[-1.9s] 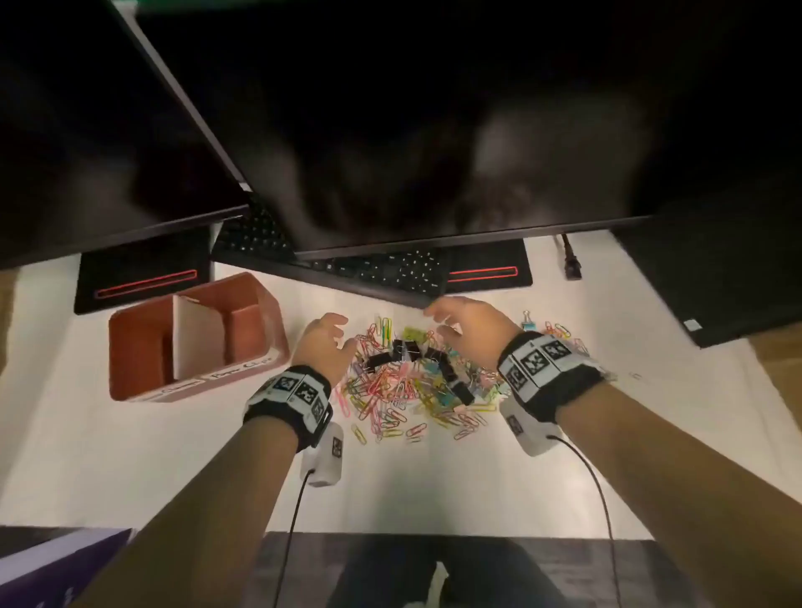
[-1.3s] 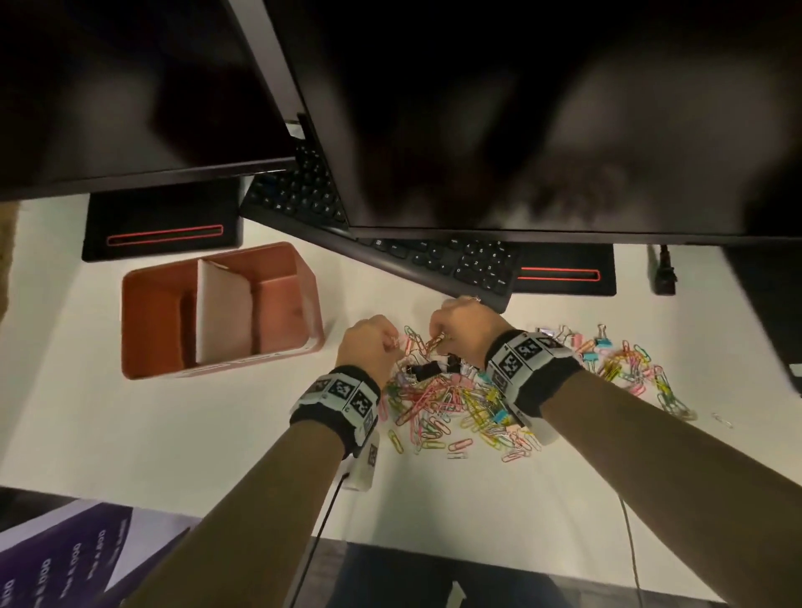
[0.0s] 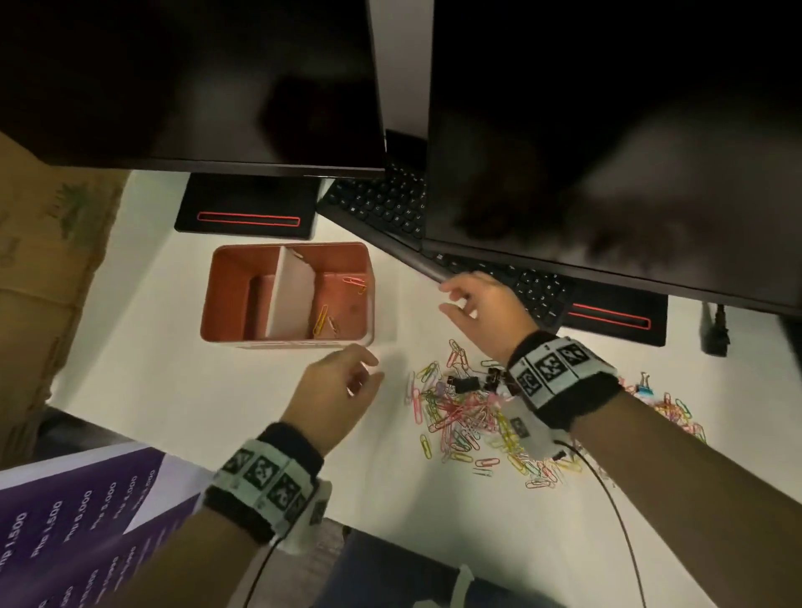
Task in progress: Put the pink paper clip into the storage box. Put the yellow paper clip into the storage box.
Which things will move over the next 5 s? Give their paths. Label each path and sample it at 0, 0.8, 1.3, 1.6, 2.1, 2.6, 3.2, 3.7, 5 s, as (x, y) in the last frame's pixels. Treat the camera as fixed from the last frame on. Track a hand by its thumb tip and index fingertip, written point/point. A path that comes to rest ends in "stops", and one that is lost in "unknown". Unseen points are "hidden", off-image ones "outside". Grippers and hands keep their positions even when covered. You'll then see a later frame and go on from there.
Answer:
pink paper clip: hidden hidden hidden hidden (433, 389) (433, 385) (394, 337) (358, 292) (358, 292)
left hand: (381, 375)/(378, 364) (426, 407)/(424, 371) (403, 377)/(407, 379) (420, 393)/(422, 382) (434, 394)/(432, 386) (428, 386)/(431, 381) (312, 295)/(310, 274) (435, 398)/(447, 372) (430, 401)/(436, 389)
right hand: (442, 306)/(438, 289) (453, 359)/(461, 355) (443, 379)/(440, 378) (444, 374)/(436, 366) (454, 358)/(458, 356) (458, 346)/(463, 344) (325, 293)/(332, 264) (442, 347)/(441, 334) (474, 413)/(476, 401)

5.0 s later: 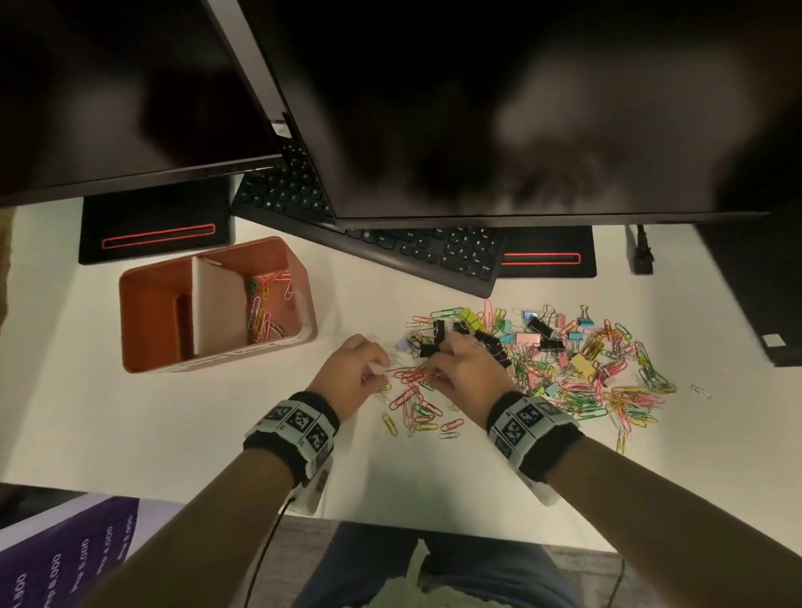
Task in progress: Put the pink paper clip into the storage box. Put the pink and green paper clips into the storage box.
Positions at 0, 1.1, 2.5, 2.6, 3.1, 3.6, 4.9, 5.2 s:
bunch of pink and green paper clips: hidden hidden (367, 378) (367, 378) (396, 385) (391, 377) (251, 300) (261, 297)
left hand: (385, 380)/(388, 367) (403, 369)/(403, 362) (313, 363)/(313, 332) (354, 401)/(357, 350) (384, 396)/(390, 367) (384, 377)/(383, 371) (233, 311)/(242, 284) (383, 335)/(388, 303)
right hand: (430, 381)/(431, 369) (447, 368)/(444, 365) (337, 331)/(331, 308) (390, 381)/(383, 353) (418, 407)/(408, 362) (420, 375)/(421, 375) (299, 308)/(295, 294) (444, 309)/(432, 298)

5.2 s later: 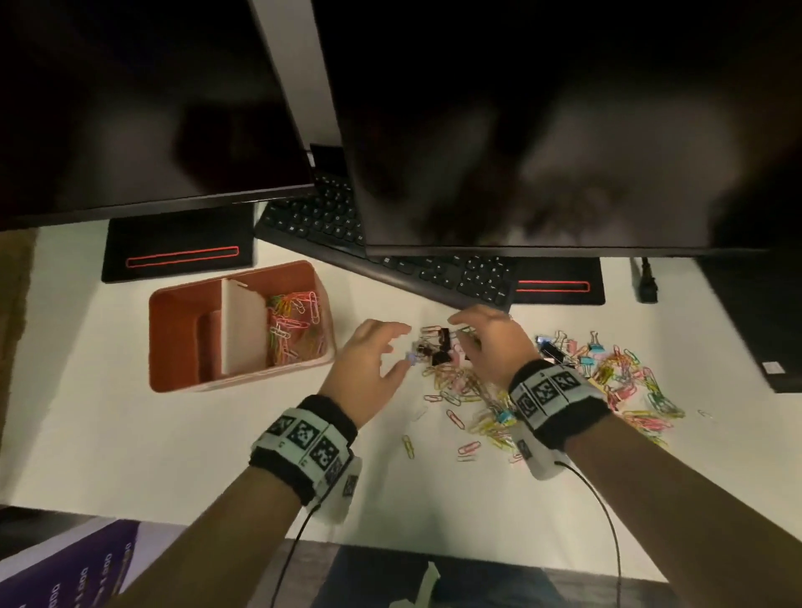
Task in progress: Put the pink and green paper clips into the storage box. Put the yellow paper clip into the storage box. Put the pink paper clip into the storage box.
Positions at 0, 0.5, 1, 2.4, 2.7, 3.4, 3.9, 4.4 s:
yellow paper clip: hidden hidden hidden (403, 378) (409, 380) (288, 309) hidden hidden
black binder clip: (444, 340) (428, 344) (405, 325) stops
left hand: (407, 358)/(412, 327) (423, 362)/(428, 346) (420, 369)/(425, 355) (398, 380)/(399, 375) (402, 381)/(400, 377) (290, 317)/(285, 312) (356, 387)/(366, 358) (433, 436)/(434, 384)
right hand: (462, 333)/(450, 322) (473, 377)/(469, 382) (484, 346)/(466, 339) (425, 334)/(421, 330) (433, 338)/(427, 338) (346, 307)/(335, 306) (395, 373)/(383, 352) (477, 456)/(468, 421)

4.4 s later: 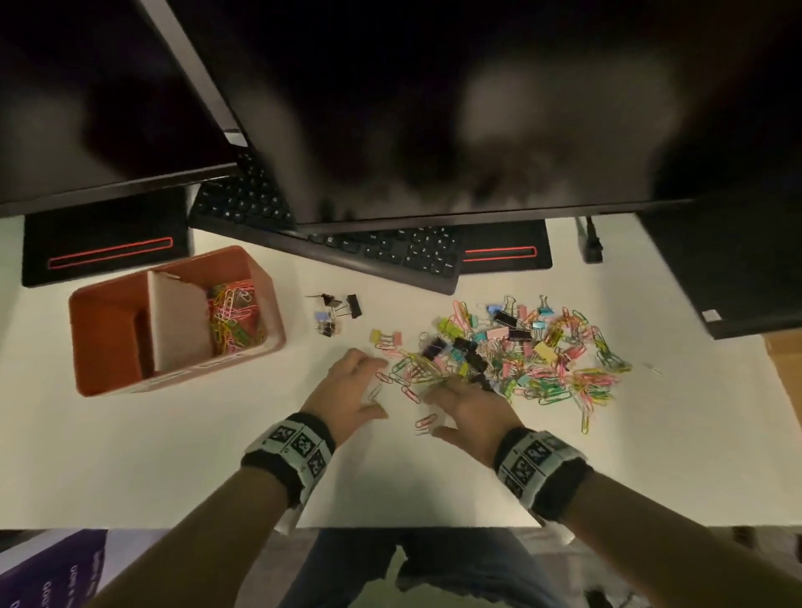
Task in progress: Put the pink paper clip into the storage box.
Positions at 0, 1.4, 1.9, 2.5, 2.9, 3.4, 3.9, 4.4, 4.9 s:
left hand: (388, 413)/(387, 362) (384, 374)/(379, 369) (375, 367)/(378, 359) (179, 311)/(178, 293) (325, 357)/(329, 336) (380, 391)/(378, 381) (426, 408)/(399, 342) (410, 395)/(411, 366) (406, 380)/(406, 373)
right hand: (432, 428)/(423, 395) (426, 370)/(425, 369) (418, 352)/(418, 351) (206, 311)/(209, 282) (363, 325)/(356, 317) (472, 415)/(471, 416) (443, 400)/(422, 344) (447, 383)/(443, 371) (437, 377)/(438, 377)

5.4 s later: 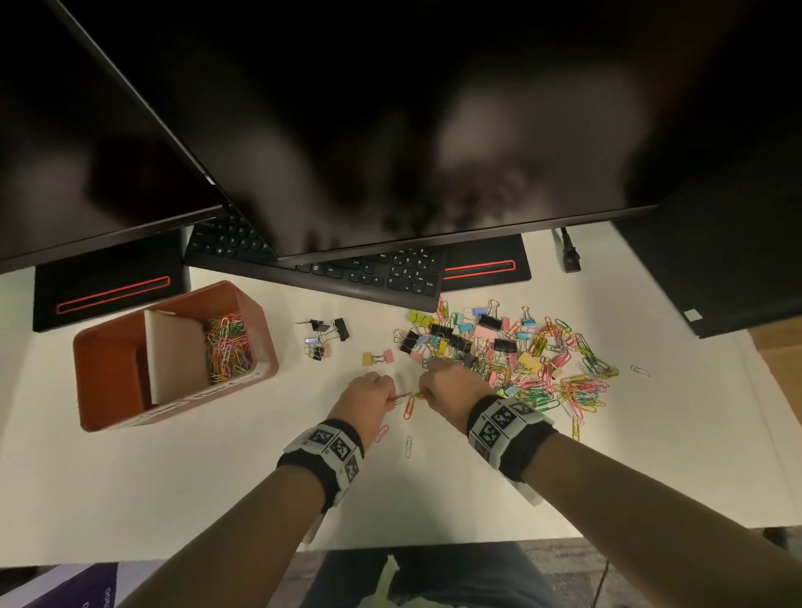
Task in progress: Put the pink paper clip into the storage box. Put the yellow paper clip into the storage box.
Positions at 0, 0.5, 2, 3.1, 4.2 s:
left hand: (393, 395)/(390, 389) (383, 383)/(387, 380) (433, 340)/(427, 313) (378, 345)/(386, 330) (398, 355)/(405, 351)
right hand: (432, 387)/(429, 391) (425, 387)/(421, 390) (449, 320)/(435, 308) (457, 348)/(449, 348) (455, 345)/(450, 344)

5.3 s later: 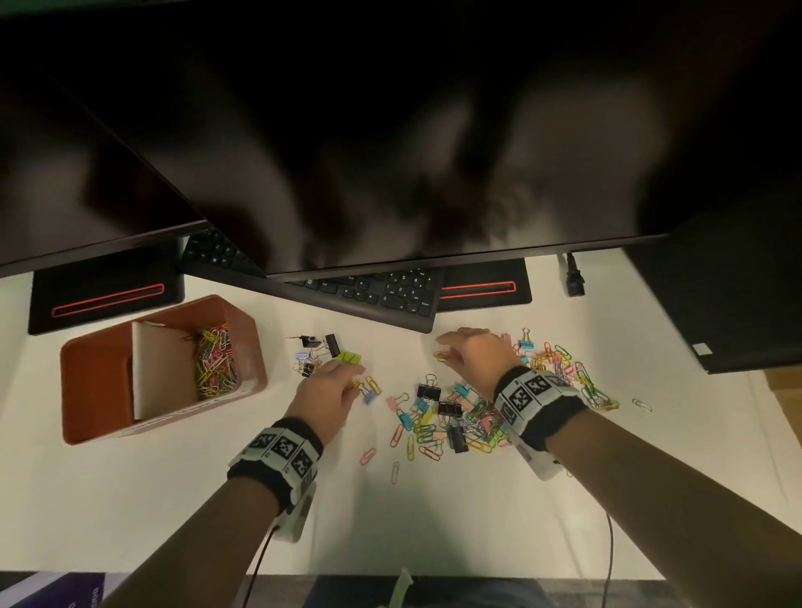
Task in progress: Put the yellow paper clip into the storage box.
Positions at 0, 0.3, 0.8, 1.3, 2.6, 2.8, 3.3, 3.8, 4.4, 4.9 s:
yellow paper clip: (371, 385) (374, 386) (375, 379) (380, 397) (363, 383) (359, 387) (348, 385) (340, 389) (310, 384) (230, 409)
bunch of colored paper clips: (441, 355) (441, 360) (443, 364) (441, 365) (389, 379) (391, 376) (396, 365) (392, 359) (412, 341) (385, 361)
lime green binder clip: (350, 357) (350, 357) (350, 357) (350, 357) hidden hidden hidden hidden (342, 373) (331, 373)
left hand: (354, 386)/(363, 367) (359, 392)/(373, 378) (369, 376)/(372, 378) (381, 387)/(376, 380) (379, 373)/(385, 374) (380, 373)/(385, 372) (380, 371)/(379, 369) (371, 367)/(367, 366) (343, 363)/(342, 365) (300, 378)/(298, 379)
right hand: (447, 351)/(438, 335) (446, 358)/(445, 355) (446, 359)/(446, 356) (446, 361)/(445, 359) (391, 386)/(381, 374) (388, 381)/(382, 377) (394, 370)/(389, 368) (392, 364)/(390, 366) (414, 344)/(419, 348) (388, 363)/(382, 358)

